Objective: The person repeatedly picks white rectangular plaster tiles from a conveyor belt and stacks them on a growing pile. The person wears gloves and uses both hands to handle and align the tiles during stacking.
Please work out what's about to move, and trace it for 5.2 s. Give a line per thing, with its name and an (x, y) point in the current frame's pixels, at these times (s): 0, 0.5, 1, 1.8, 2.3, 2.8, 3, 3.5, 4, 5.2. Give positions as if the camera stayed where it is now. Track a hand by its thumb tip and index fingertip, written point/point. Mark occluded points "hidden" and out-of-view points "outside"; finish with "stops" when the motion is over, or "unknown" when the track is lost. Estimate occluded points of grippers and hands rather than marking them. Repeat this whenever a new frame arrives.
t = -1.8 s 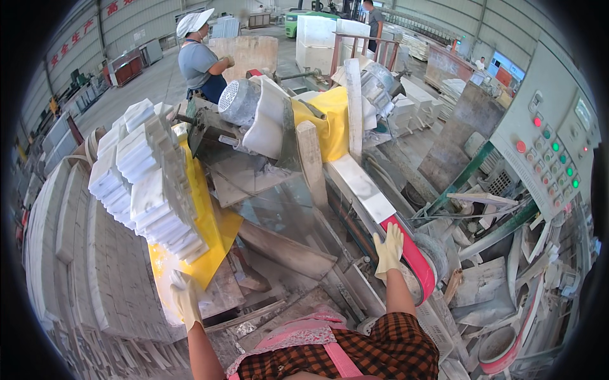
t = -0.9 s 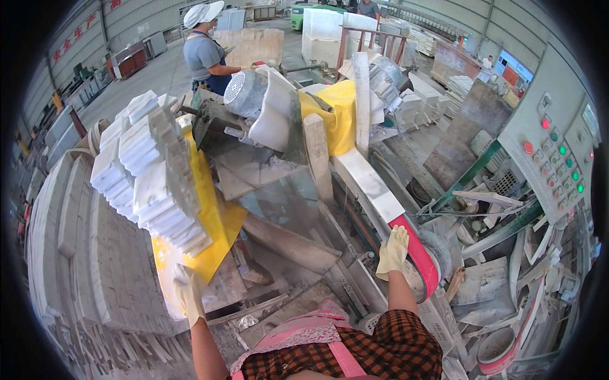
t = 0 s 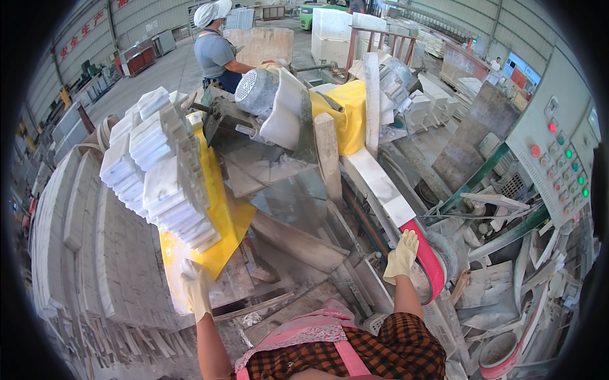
white rectangular tile: (399, 211) (399, 211) (399, 211) (399, 211) (399, 211) (399, 211) (399, 211) (399, 211) (428, 216) (297, 239)
right hand: (395, 251)/(408, 230) (397, 253)/(409, 232) (395, 251)/(411, 235) (397, 253)/(413, 239) (400, 255)/(414, 241) (401, 256)/(416, 243) (400, 257)/(416, 245) (414, 254)/(419, 233) (402, 237)/(408, 219) (318, 223)/(315, 224)

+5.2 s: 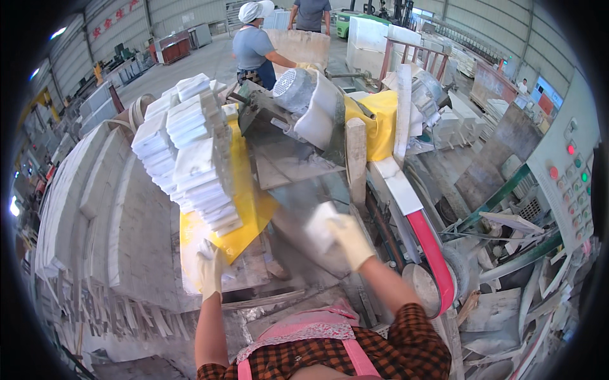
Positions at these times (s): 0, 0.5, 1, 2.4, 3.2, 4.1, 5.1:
white rectangular tile: (322, 226) (216, 247) hidden hidden hidden hidden hidden
left hand: (218, 249)/(206, 254) (216, 247)/(211, 252) (220, 252)/(194, 252) (210, 259)/(188, 256) stops
right hand: (340, 222)/(337, 223) (218, 252)/(226, 250) (273, 252)/(272, 239) (383, 204)/(390, 186) (387, 211)/(395, 193) (411, 234)/(409, 214) (403, 216)/(400, 198)

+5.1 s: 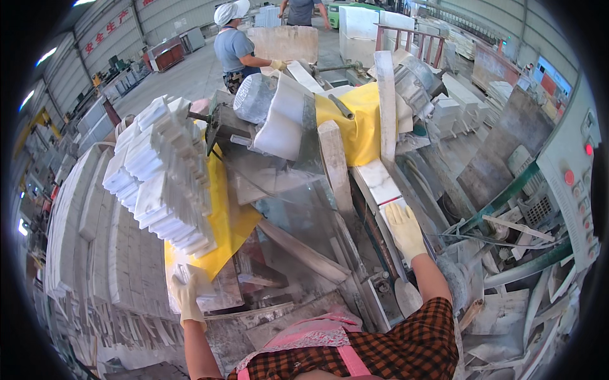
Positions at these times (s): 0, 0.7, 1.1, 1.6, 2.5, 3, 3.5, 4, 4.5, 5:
white rectangular tile: (398, 217) (348, 221) (203, 275) (190, 275) hidden hidden hidden hidden hidden hidden
small stack of white tiles: (191, 282) (191, 282) (191, 282) (191, 282) (196, 284) (189, 284) (162, 285) (97, 264) (88, 239) (91, 240)
left hand: (193, 277)/(175, 274) (196, 274)/(178, 272) (199, 267)/(185, 266) (195, 268)/(187, 271) (206, 274)/(193, 278) (188, 283)/(193, 281) (160, 286)/(174, 281) (97, 266)/(94, 264) (86, 247)/(85, 232) (87, 243)/(87, 228)
right hand: (393, 225)/(389, 206) (354, 213)/(357, 210) (217, 262)/(219, 257) (197, 275)/(206, 256) (208, 307)/(207, 288) (228, 277)/(226, 264) (230, 281)/(225, 268) (209, 279)/(211, 270) (164, 281)/(168, 275) (148, 278)/(151, 273)

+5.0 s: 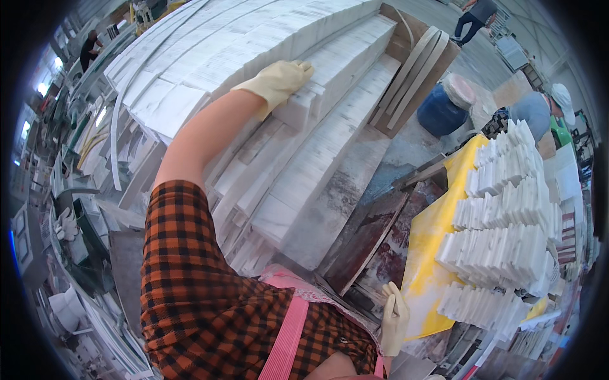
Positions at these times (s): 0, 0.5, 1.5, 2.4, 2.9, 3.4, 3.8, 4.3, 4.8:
left hand: (282, 94)/(306, 77) (288, 97)/(304, 71) (264, 199)/(265, 170) (263, 198)/(264, 170) (262, 198)/(264, 170) (261, 196)/(263, 168) (251, 190)/(253, 164) (364, 339)/(390, 301) (434, 363)/(434, 362)
right hand: (393, 296)/(393, 285) (381, 262)/(379, 250) (337, 94)/(333, 93) (286, 102)/(296, 79) (326, 93)/(319, 93) (348, 82)/(341, 84) (323, 160)/(325, 142) (374, 345)/(369, 323) (420, 374)/(408, 369)

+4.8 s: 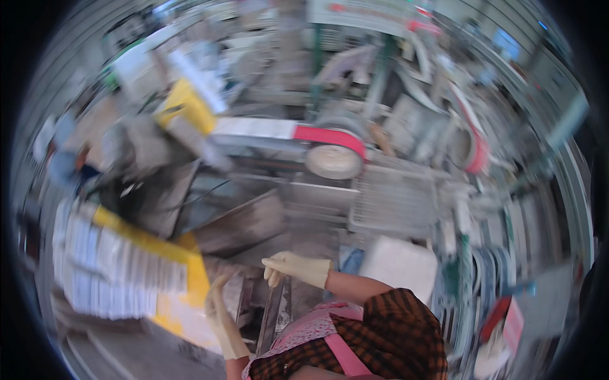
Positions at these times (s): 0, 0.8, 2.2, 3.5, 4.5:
left hand: (220, 287)/(225, 278) (219, 276)/(214, 269) (216, 273)/(213, 277) stops
right hand: (265, 261)/(268, 277) (298, 206)/(296, 204) (280, 153)/(281, 135) (285, 156)/(287, 136) unknown

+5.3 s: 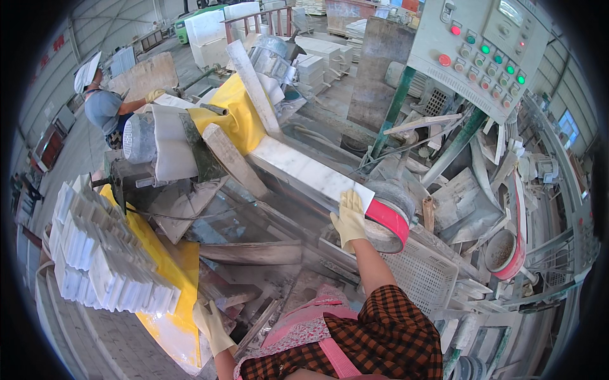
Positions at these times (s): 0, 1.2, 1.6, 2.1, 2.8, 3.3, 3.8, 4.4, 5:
white rectangular tile: (361, 198) (361, 198) (361, 198) (361, 198) (361, 198) (361, 198) (361, 198) (361, 198) (395, 195)

